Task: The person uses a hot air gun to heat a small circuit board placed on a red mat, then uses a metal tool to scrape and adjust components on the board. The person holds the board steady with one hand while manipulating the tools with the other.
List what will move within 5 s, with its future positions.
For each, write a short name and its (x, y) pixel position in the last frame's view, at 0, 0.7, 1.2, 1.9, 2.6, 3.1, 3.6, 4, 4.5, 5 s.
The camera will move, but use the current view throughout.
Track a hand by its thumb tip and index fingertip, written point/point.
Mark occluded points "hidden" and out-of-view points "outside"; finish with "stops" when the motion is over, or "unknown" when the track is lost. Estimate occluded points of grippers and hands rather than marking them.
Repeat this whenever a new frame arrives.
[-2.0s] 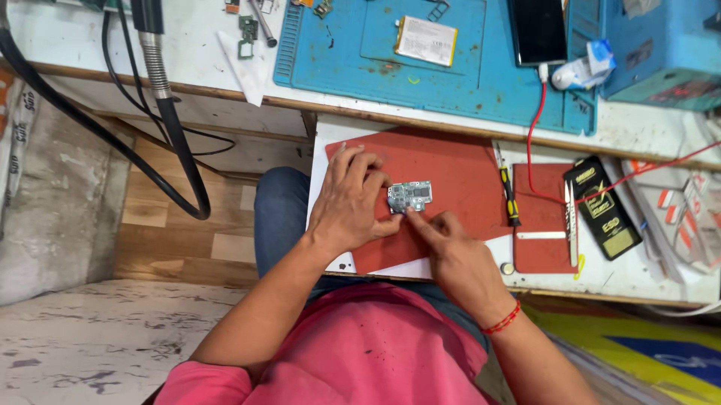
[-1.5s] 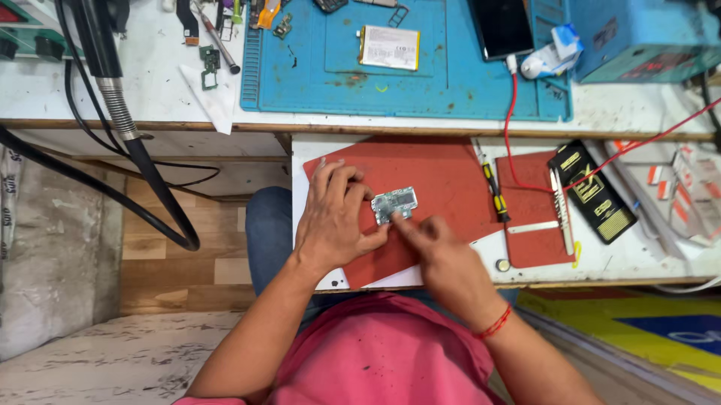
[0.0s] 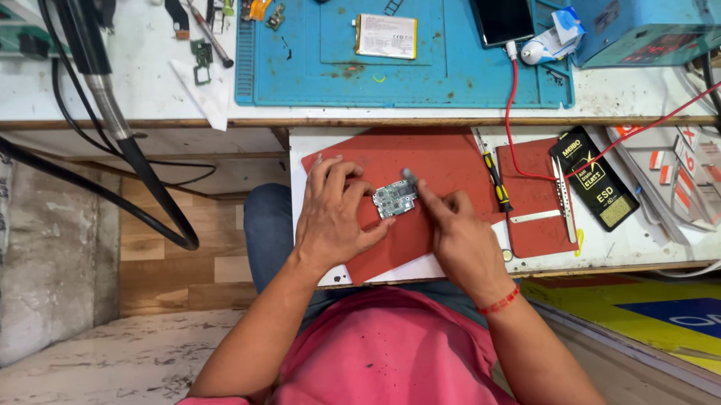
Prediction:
small grey cleaning brush: (411, 179) (403, 193) (410, 183) (402, 196) (393, 206) (395, 212) (404, 182) (392, 209) (390, 207) (400, 199)
left hand: (388, 221)/(368, 192) (391, 222)/(376, 163) (393, 220)/(374, 184) (389, 222)/(368, 191) stops
right hand: (436, 233)/(410, 198) (427, 233)/(404, 198) (437, 233)/(414, 200) (431, 237)/(407, 201) (422, 244)/(394, 205) (432, 239)/(402, 201) (433, 231)/(410, 196) (431, 240)/(405, 204) (429, 239)/(402, 202) (434, 237)/(405, 197)

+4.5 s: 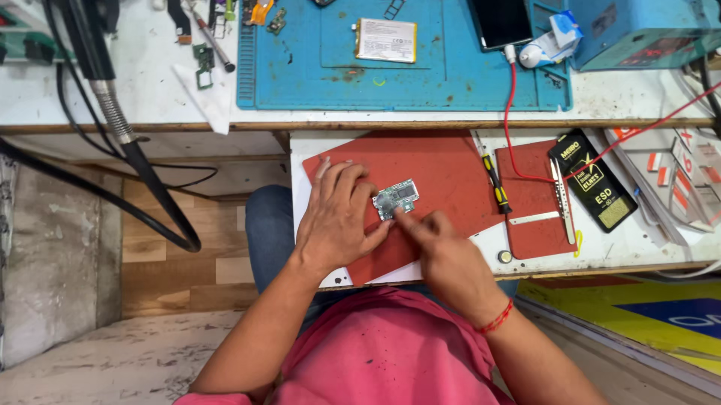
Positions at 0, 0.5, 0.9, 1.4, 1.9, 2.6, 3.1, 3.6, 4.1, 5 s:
small grey cleaning brush: (391, 207) (401, 199) (397, 201) (390, 206) (392, 210) (400, 198) (401, 199) (402, 184) (398, 205) (411, 179)

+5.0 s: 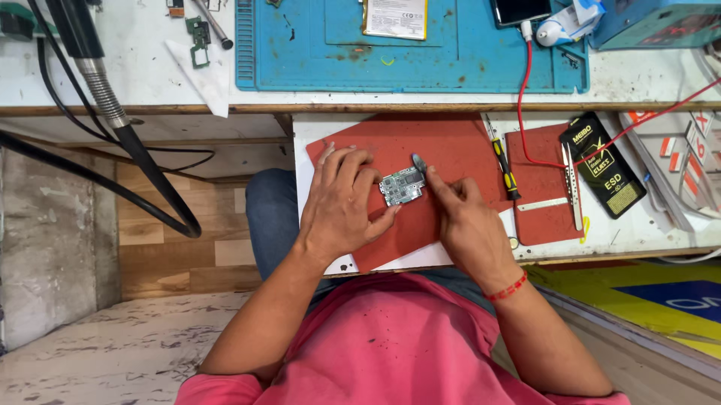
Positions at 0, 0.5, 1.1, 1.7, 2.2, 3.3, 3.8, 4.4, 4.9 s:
small grey cleaning brush: (420, 164) (422, 164) (405, 192) (412, 162) (420, 173) (408, 183) (414, 188) (410, 185) (407, 190)
right hand: (446, 220)/(423, 184) (441, 218)/(420, 184) (442, 226)/(415, 186) (443, 223)/(420, 187) (447, 224)/(423, 185) (430, 217)/(419, 191) (435, 221)/(424, 195) (433, 209)/(432, 189) (444, 225)/(419, 188)

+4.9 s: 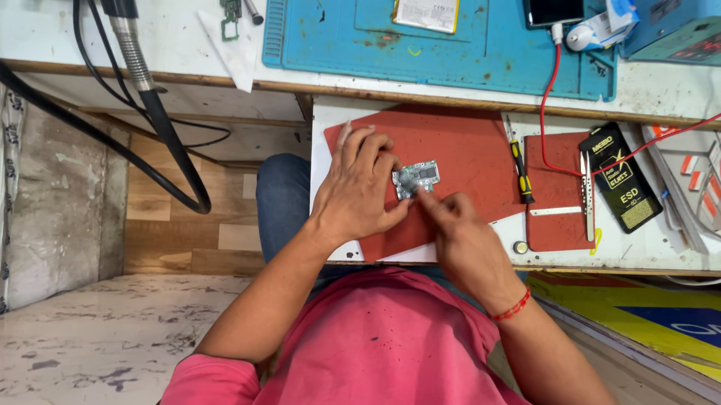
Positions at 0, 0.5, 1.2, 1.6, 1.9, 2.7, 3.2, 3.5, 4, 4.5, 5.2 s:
small grey cleaning brush: (412, 185) (414, 187) (414, 188) (419, 186) (412, 188) (419, 184) (420, 182) (434, 162) (432, 162) (431, 163) (421, 185)

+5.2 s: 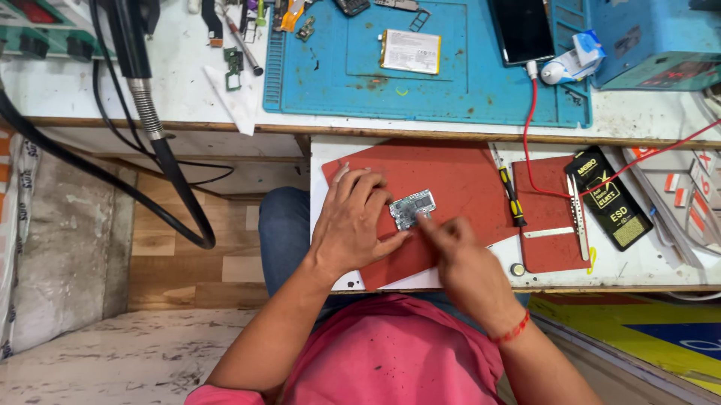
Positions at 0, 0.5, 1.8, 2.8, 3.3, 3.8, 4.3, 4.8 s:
small grey cleaning brush: (412, 214) (414, 209) (427, 190) (420, 193) (423, 190) (419, 192) (426, 187) (429, 187)
right hand: (446, 249)/(422, 212) (447, 247)/(422, 208) (442, 235)/(429, 207) (442, 247)/(420, 211) (443, 245)/(422, 210) (443, 244)/(421, 209) (449, 243)/(426, 207) (451, 241)/(429, 205)

